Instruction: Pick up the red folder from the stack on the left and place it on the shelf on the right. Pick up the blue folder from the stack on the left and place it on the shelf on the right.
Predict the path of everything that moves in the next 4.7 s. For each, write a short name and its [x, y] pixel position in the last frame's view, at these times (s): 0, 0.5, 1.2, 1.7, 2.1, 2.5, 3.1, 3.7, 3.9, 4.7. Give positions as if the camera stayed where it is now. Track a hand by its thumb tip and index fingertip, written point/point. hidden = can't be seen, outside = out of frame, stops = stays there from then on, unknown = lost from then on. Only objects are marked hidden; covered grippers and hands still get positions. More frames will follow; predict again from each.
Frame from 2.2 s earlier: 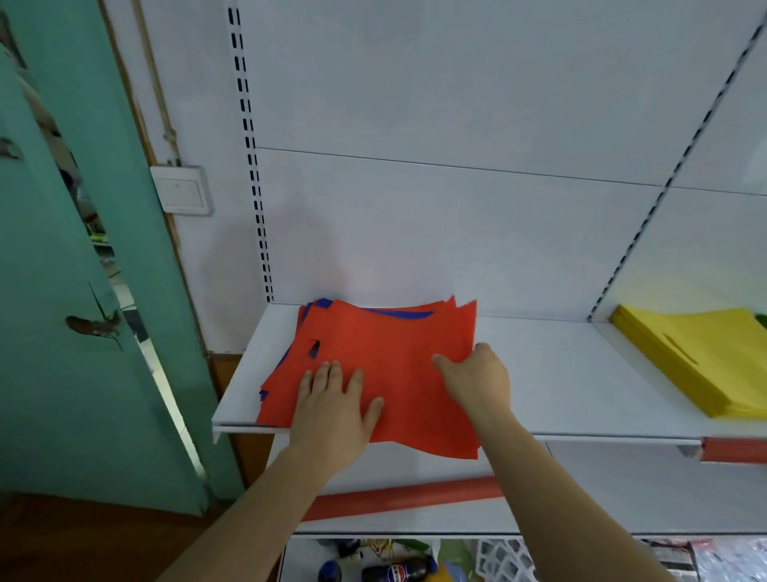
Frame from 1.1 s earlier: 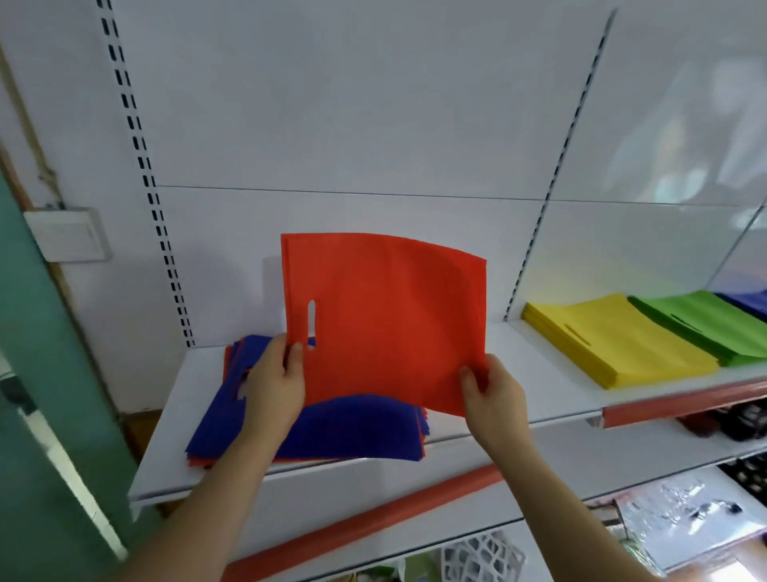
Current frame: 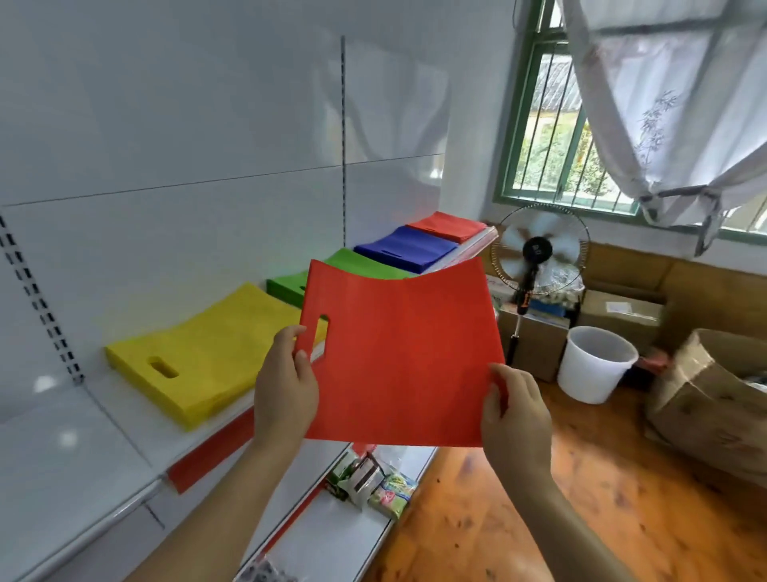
red folder with handle slot: [401, 358] [505, 300] [532, 259] [494, 228] [452, 230] [438, 242] [433, 239] [433, 239] hidden hidden
left hand: [299, 354]/[305, 334] [436, 292]/[438, 277] [487, 253]/[485, 242] [460, 228]/[456, 221] [436, 227]/[430, 222] [435, 236]/[429, 238] [435, 232]/[422, 232] [439, 265]/[420, 267] [449, 289]/[431, 294] [366, 446]/[336, 490]
right hand: [497, 391]/[492, 373] [578, 340]/[583, 316] [586, 278]/[584, 261] [539, 235]/[535, 226] [492, 220]/[486, 214] [471, 226]/[466, 225] [460, 224]/[455, 220] [446, 250]/[425, 242] [444, 271]/[417, 266] [342, 391]/[287, 385]

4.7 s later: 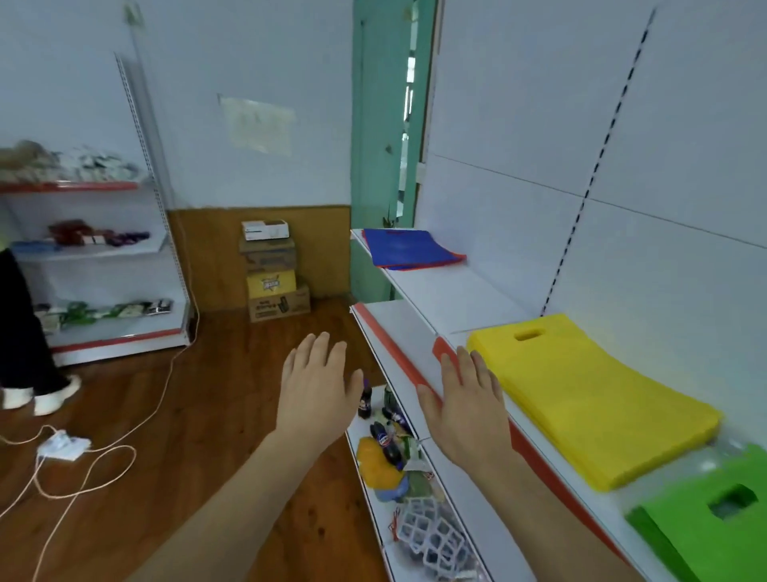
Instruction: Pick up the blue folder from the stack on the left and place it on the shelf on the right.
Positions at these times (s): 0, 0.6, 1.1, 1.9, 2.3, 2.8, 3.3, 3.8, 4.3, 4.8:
left hand: [359, 370]/[343, 343] [316, 282]/[310, 269] [347, 250]/[346, 240] [386, 251]/[393, 249] [385, 253]/[400, 252] [387, 254]/[401, 252] [390, 257]/[403, 252] [390, 255]/[401, 253] [392, 259]/[405, 255] [398, 252]/[406, 248]
right hand: [423, 387]/[447, 356] [351, 287]/[376, 277] [376, 256]/[399, 253] [395, 260]/[421, 268] [396, 261]/[413, 261] [397, 261]/[416, 255] [399, 263]/[419, 263] [395, 267]/[407, 266] [417, 272]/[429, 266] [426, 258]/[426, 258]

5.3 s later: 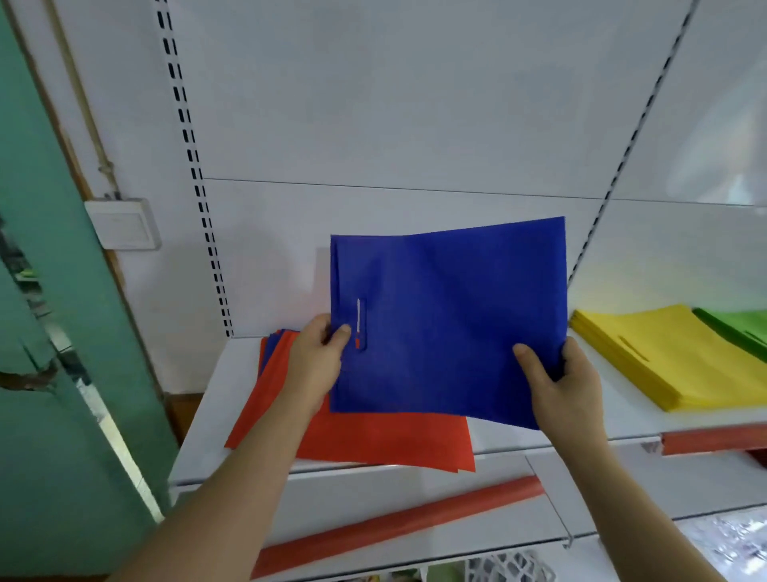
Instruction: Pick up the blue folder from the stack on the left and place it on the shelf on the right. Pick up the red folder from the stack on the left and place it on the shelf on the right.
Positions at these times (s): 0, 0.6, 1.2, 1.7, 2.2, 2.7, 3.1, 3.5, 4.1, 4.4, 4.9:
blue folder with handle slot: [449, 322] [455, 329] [745, 394] outside outside outside outside outside outside outside outside
left hand: [343, 331]/[349, 328] [374, 341]/[373, 337] [603, 356]/[602, 371] outside outside outside outside outside outside outside outside
right hand: [521, 347]/[539, 367] [532, 394]/[534, 395] outside outside outside outside outside outside outside outside outside

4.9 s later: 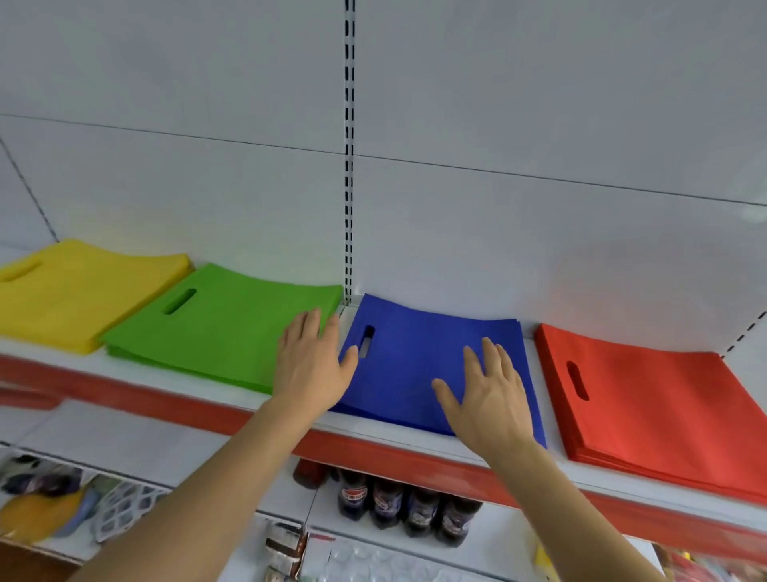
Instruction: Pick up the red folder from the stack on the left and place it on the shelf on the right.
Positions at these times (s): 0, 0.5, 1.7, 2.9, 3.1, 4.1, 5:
left hand: [353, 347]/[331, 316] [122, 359]/[94, 323] outside outside outside outside outside
right hand: [438, 380]/[472, 347] [193, 368]/[243, 325] outside outside outside outside outside

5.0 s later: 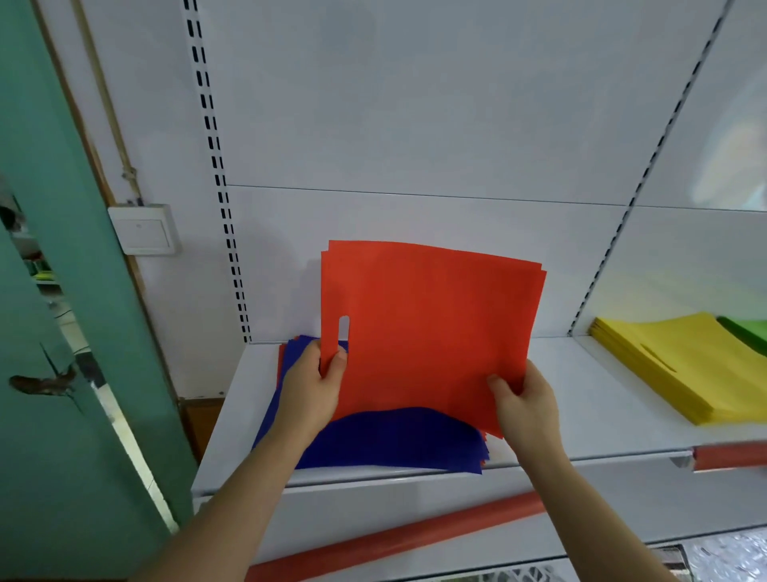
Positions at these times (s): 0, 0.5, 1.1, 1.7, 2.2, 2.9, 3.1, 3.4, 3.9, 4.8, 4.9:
red folder with handle slot: [429, 332] [440, 330] [686, 399] outside outside outside outside outside outside outside outside
left hand: [341, 349]/[346, 351] [330, 351]/[343, 350] [554, 372]/[568, 357] outside outside outside outside outside outside outside outside
right hand: [499, 384]/[496, 376] [528, 380]/[528, 371] outside outside outside outside outside outside outside outside outside

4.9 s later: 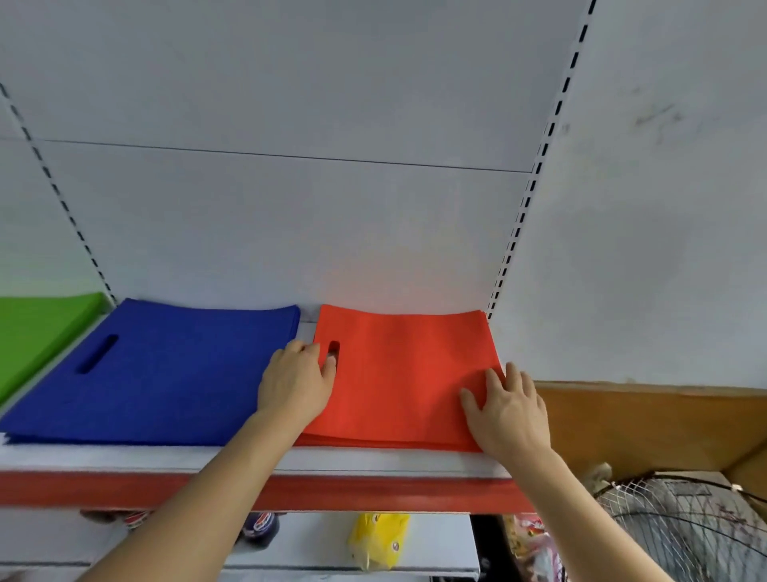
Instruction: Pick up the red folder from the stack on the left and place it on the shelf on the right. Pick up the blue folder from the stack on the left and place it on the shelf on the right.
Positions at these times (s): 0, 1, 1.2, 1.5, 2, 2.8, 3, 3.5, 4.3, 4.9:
left hand: [330, 357]/[316, 351] outside outside outside outside outside outside outside outside outside
right hand: [465, 389]/[489, 374] outside outside outside outside outside outside outside outside outside

